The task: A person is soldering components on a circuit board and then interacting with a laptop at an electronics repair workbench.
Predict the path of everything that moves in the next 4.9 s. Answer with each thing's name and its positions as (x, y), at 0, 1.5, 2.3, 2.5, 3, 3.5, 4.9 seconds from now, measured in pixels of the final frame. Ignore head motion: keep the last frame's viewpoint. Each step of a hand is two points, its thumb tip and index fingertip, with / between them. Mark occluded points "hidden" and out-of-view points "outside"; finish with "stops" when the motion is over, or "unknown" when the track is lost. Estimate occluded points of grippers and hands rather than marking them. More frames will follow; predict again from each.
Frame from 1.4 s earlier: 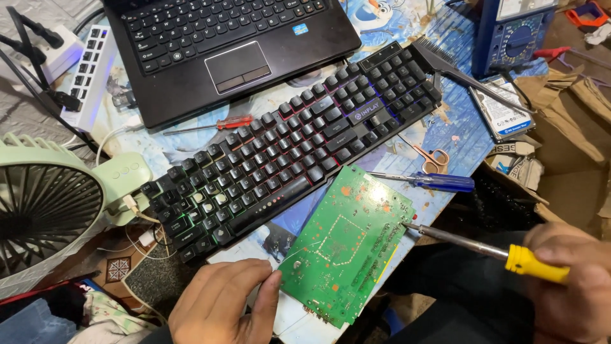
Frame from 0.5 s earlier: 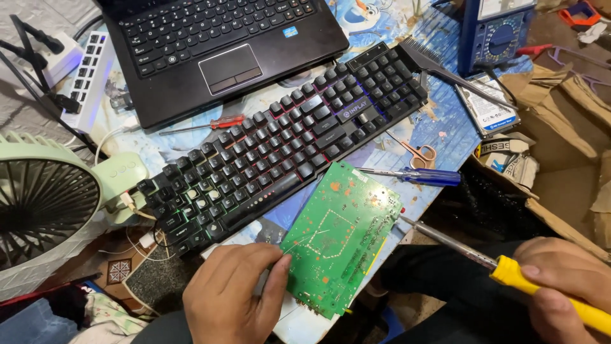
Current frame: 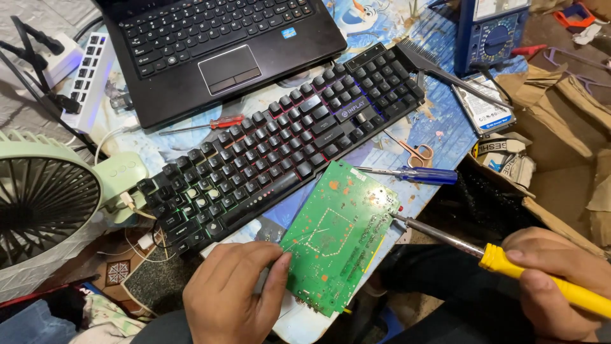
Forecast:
yellow-handled soldering iron: (494, 258) (494, 244) (491, 243) (491, 243) (490, 243) (492, 242) (522, 252)
left hand: (286, 253)/(283, 253) (287, 252)/(284, 252) (288, 252)/(285, 251) (288, 251)/(285, 251) (288, 251)/(285, 251) (289, 253)/(286, 250) outside/(490, 303)
right hand: (533, 276)/(514, 254) (535, 248)/(513, 239) (531, 244)/(510, 236) (530, 245)/(509, 237) (532, 245)/(509, 237) (538, 246)/(512, 236) (522, 326)/(517, 291)

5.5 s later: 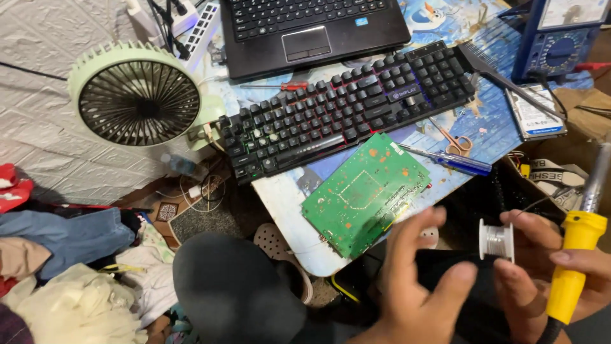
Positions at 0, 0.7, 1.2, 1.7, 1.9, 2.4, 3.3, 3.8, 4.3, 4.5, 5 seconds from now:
green circuit board: (366, 195) (366, 195) (366, 195) (366, 196) (364, 197) (362, 198) (363, 199) (336, 167) (319, 181) (316, 189) (319, 192)
yellow-handled soldering iron: (584, 226) (564, 215) (556, 215) (557, 216) (556, 216) (558, 217) (561, 215) (558, 215) (557, 214) (552, 213) (537, 211)
white spool of solder wire: (496, 240) (482, 232) (477, 234) (477, 233) (475, 233) (476, 233) (479, 230) (478, 232) (477, 231) (474, 231) (471, 227)
left hand: (460, 269)/(434, 217) (357, 262)/(352, 252) (361, 265)/(325, 203) (366, 265)/(322, 194) (363, 261)/(324, 197) (363, 259)/(340, 217) (343, 253)/(329, 214) (281, 205)/(293, 212) (283, 197)/(260, 233) (283, 209)/(264, 240) (272, 208)/(266, 239)
right hand: (508, 260)/(561, 266) (488, 248)/(538, 251) (483, 251)/(531, 250) (482, 250)/(526, 244) (480, 249)/(528, 247) (483, 251)/(533, 249) (485, 248)/(536, 247) (486, 251)/(535, 247) (485, 250)/(534, 247) (482, 247)/(529, 247) (474, 239)/(518, 236)

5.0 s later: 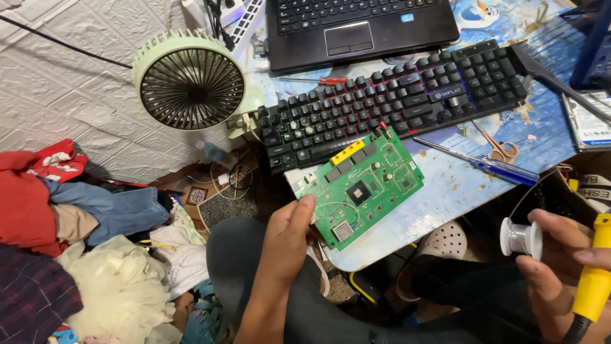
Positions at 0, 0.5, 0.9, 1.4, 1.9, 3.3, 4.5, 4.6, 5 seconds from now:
green circuit board: (357, 188) (357, 187) (360, 187) (353, 184) (348, 192) (366, 213) (360, 192) (377, 203) (374, 233)
yellow-handled soldering iron: (603, 227) (602, 226) (592, 238) (599, 226) (603, 223) (598, 223) (584, 285) (585, 290) hidden
white spool of solder wire: (520, 238) (522, 236) (519, 234) (521, 235) (521, 235) (519, 236) (521, 234) (522, 234) (532, 233)
left hand: (311, 200)/(302, 230) (323, 206)/(330, 193) (327, 210)/(334, 207) (319, 207)/(317, 184) (295, 218)/(297, 194) (294, 238)/(301, 207) (335, 239)/(332, 220) (339, 251)/(342, 234) (345, 262)/(348, 259)
right hand: (523, 251)/(577, 253) (523, 252)/(577, 250) (523, 251)/(573, 247) (522, 251)/(576, 250) (523, 249)/(579, 250) (523, 248)/(575, 248) (522, 249)/(552, 221) (524, 251)/(548, 215) (536, 254)/(550, 209)

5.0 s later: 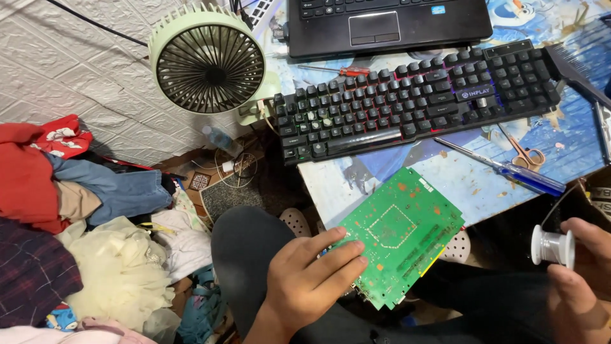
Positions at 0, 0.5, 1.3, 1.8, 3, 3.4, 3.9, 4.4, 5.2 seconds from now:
green circuit board: (394, 237) (394, 232) (393, 229) (390, 226) stops
yellow-handled soldering iron: hidden hidden (601, 314) (603, 304) outside stops
white spool of solder wire: (553, 247) (546, 246) (541, 246) (540, 248) stops
left hand: (361, 264)/(364, 261) (355, 258)/(357, 256) (353, 256)/(359, 251) (344, 247)/(354, 237) (339, 275)/(318, 210) (369, 294)/(346, 213) (368, 286)/(365, 236) (390, 292)/(374, 223) (382, 276)/(384, 223)
right hand: (556, 269)/(574, 224) (550, 265)/(570, 223) (545, 268)/(565, 224) (544, 266)/(564, 225) (539, 268)/(593, 268) (542, 269)/(597, 269) (540, 266)/(594, 265) (540, 268)/(596, 273) (538, 264)/(576, 248)

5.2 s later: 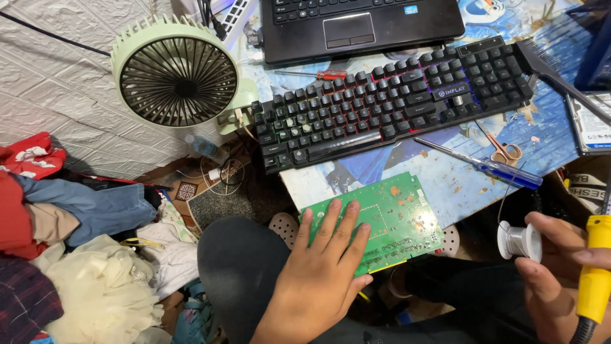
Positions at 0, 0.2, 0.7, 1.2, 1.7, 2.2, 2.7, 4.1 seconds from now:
yellow-handled soldering iron: (600, 227) (599, 227) (598, 229) (591, 234) (598, 221) (598, 224) (582, 232) (586, 232)
white spool of solder wire: (519, 241) (519, 241) (513, 243) (507, 247) (511, 238) (511, 239) (495, 242) (496, 227)
left hand: (370, 279)/(369, 226) (370, 279)/(371, 230) (409, 146)/(392, 78) (390, 73)/(363, 27) (397, 64)/(364, 17) (381, 199)/(365, 142) (360, 290)/(340, 196) (339, 290)/(334, 219)
right hand: (523, 256)/(558, 238) (526, 260)/(580, 260) (519, 256)/(574, 259) (509, 272)/(555, 260) (508, 264)/(550, 240) (514, 254)/(565, 251) (495, 259)/(552, 261) (489, 252)/(533, 253)

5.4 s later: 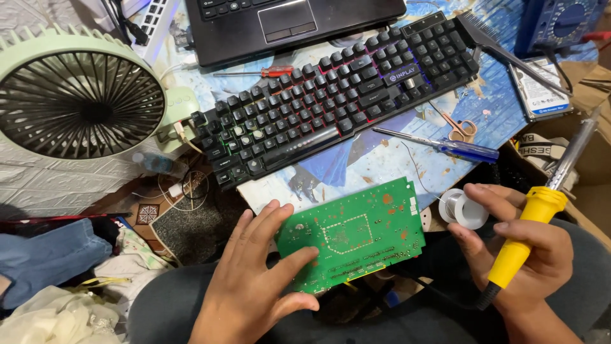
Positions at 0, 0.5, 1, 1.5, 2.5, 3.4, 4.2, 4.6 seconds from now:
green circuit board: (349, 236) (350, 236) (350, 236) (349, 235) (343, 225) stops
yellow-handled soldering iron: (545, 201) (546, 201) (541, 199) (533, 196) (543, 203) (519, 263) (539, 251) (546, 236)
white spool of solder wire: (463, 208) (463, 209) (464, 208) (461, 207) (461, 213) (437, 280) hidden hidden
left hand: (322, 304)/(311, 252) (322, 306)/(306, 262) (320, 310)/(307, 262) (318, 310)/(306, 261) (317, 301)/(294, 235) (416, 312)/(400, 260) (417, 324)/(425, 312) (277, 292)/(282, 275)
right hand: (460, 231)/(503, 229) (458, 231)/(501, 229) (456, 219)/(482, 193) (453, 219)/(482, 201) (457, 227)/(495, 222) (442, 308)/(489, 311) (475, 315)/(508, 298) (483, 280)/(526, 282)

